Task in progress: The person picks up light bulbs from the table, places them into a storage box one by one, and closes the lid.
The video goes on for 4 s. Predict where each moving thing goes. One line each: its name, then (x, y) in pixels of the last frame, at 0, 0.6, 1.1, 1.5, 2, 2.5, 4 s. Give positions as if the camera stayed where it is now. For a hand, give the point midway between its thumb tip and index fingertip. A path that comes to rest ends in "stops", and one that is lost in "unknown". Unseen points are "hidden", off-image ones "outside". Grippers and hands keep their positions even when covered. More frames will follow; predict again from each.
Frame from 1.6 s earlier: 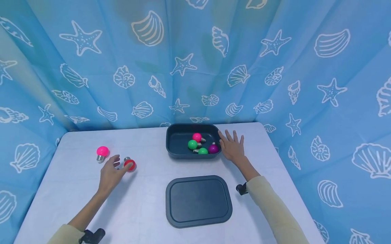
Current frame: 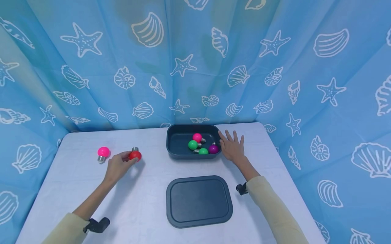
red light bulb: (135, 155) (163, 140) (180, 137) (182, 136) (184, 137) (186, 138) (179, 137)
left hand: (140, 154) (167, 141) (184, 136) (186, 135) (188, 136) (190, 139) (127, 139)

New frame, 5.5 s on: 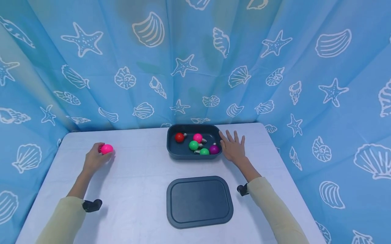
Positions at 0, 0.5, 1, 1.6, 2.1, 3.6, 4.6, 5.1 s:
pink light bulb: (106, 149) (127, 137) (157, 134) (180, 137) (184, 141) (186, 149) (185, 152) (185, 152)
left hand: (114, 148) (136, 137) (165, 133) (186, 136) (189, 140) (189, 146) (170, 160) (168, 185)

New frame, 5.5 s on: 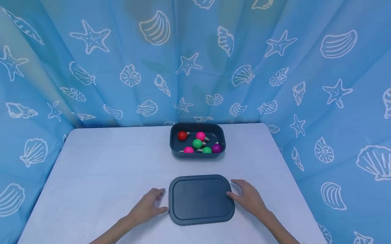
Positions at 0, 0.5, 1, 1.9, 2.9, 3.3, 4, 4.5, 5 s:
dark gray box lid: (202, 199) (202, 199) (201, 199) (201, 188) (200, 156) (200, 143) (197, 134) stops
left hand: (172, 196) (176, 204) (179, 202) (176, 192) (174, 158) (175, 145) (177, 136) stops
right hand: (231, 183) (229, 196) (228, 200) (228, 191) (229, 163) (228, 151) (222, 138) (222, 141) (222, 141)

